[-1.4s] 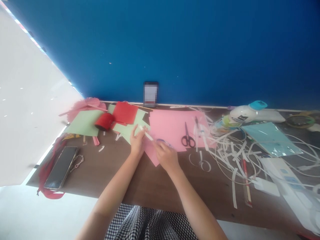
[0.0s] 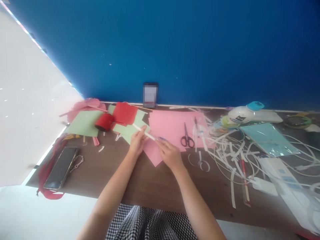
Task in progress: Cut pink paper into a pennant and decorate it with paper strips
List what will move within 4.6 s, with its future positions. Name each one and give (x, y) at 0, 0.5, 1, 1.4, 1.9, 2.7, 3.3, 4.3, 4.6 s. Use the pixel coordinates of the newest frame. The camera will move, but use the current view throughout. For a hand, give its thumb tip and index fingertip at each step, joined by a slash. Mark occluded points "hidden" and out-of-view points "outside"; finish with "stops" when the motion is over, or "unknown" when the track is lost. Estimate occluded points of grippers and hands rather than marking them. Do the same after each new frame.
pale green paper strip: (146, 133) (148, 135) (154, 133) (155, 139) (153, 140) (150, 142) (144, 139) (154, 135) (155, 138)
left hand: (143, 129)/(145, 126) (150, 132)/(152, 131) (145, 134)/(139, 125) (157, 143)/(158, 142) (158, 145)/(159, 146) (151, 133)/(152, 134) (143, 129)/(144, 129) (151, 134)/(152, 134) (156, 140)/(158, 139)
right hand: (161, 145)/(155, 140) (160, 144)/(157, 138) (162, 143)/(158, 141) (162, 143)/(158, 141) (163, 144)/(158, 141) (176, 139)/(174, 131) unknown

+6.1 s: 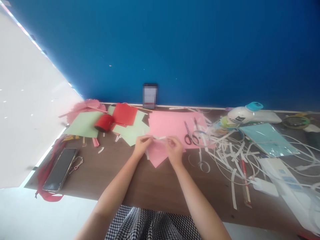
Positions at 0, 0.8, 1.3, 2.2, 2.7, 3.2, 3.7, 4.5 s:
pink paper sheet: (158, 151) (158, 151) (158, 151) (164, 139) (161, 140) (165, 145) (169, 148) (169, 147)
pale green paper strip: (150, 138) (150, 134) (154, 138) hidden hidden hidden hidden (158, 127)
pale green paper strip: (147, 155) (147, 155) (147, 155) (151, 164) (181, 153) (166, 167) stops
white tape backing strip: (162, 138) (193, 129) stops
left hand: (153, 139)/(155, 139) (147, 133)/(148, 134) (157, 142)/(160, 142) (155, 146)/(157, 137) (152, 141)/(149, 137) (162, 143)/(162, 133) (162, 139)/(159, 138) (156, 129)/(157, 130)
right hand: (166, 139)/(165, 139) (193, 137)/(208, 128) (166, 141)/(162, 139) (155, 162)/(148, 159) (191, 135)/(196, 129) (185, 135)/(187, 133) (185, 136)/(185, 135) (164, 127)/(164, 130)

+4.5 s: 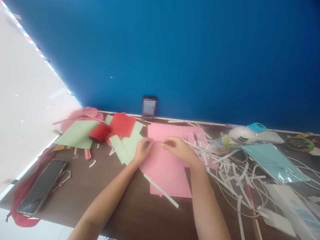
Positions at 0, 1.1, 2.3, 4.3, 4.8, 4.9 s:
pink paper sheet: (166, 167) (161, 161) stops
left hand: (153, 143)/(154, 144) (153, 142)/(156, 141) (149, 140)/(151, 139) (147, 138)/(149, 139) stops
right hand: (162, 144)/(161, 146) (155, 141)/(155, 143) (166, 143)/(166, 144) (173, 140)/(173, 141) stops

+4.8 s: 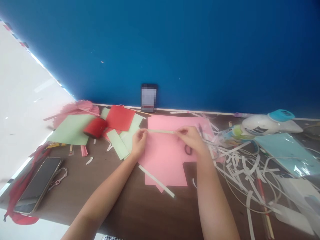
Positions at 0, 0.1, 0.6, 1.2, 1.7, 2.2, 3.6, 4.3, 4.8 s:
pink paper sheet: (163, 159) (163, 159) (163, 159) (163, 159) (163, 159) (163, 159) (173, 168) stops
pale green paper strip: (161, 132) (161, 132) (160, 131) (160, 131) (160, 130) (158, 129) (156, 140) stops
right hand: (175, 132)/(176, 134) (175, 132)/(176, 133) (175, 131)/(176, 132) (175, 131)/(176, 132) (175, 131)/(176, 131) (173, 131)/(178, 130) (172, 132)/(168, 133) (173, 131)/(171, 133) (173, 131)/(173, 132)

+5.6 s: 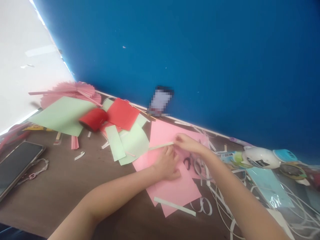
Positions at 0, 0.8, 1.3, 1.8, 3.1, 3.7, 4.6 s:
left hand: (180, 171)/(176, 157) (158, 173)/(150, 163) stops
right hand: (174, 142)/(176, 143) (174, 143)/(175, 143) (172, 143)/(174, 142) (174, 145)/(176, 143) (173, 142)/(174, 141) (172, 150)/(163, 144) (175, 148)/(169, 143)

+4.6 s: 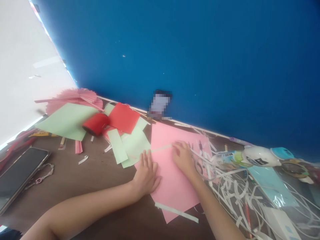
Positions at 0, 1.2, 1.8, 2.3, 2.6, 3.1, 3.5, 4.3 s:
pink paper sheet: (171, 181) (161, 171) (167, 184) (171, 206) stops
pale green paper strip: (159, 148) (172, 146) stops
pale green paper strip: (177, 213) (148, 184) (151, 180) (164, 167) (166, 166) (164, 167) stops
left hand: (161, 176)/(152, 164) (153, 162)/(156, 152) (152, 162)/(159, 160) (163, 171)/(164, 172) (164, 169)/(166, 171) (163, 171)/(167, 171) stops
right hand: (175, 149)/(170, 145) (155, 186)/(158, 184) (160, 184)/(159, 187) (172, 174)/(169, 173) (173, 172)/(172, 171) (171, 174)/(166, 169) (170, 176)/(165, 172) (170, 173)/(166, 172)

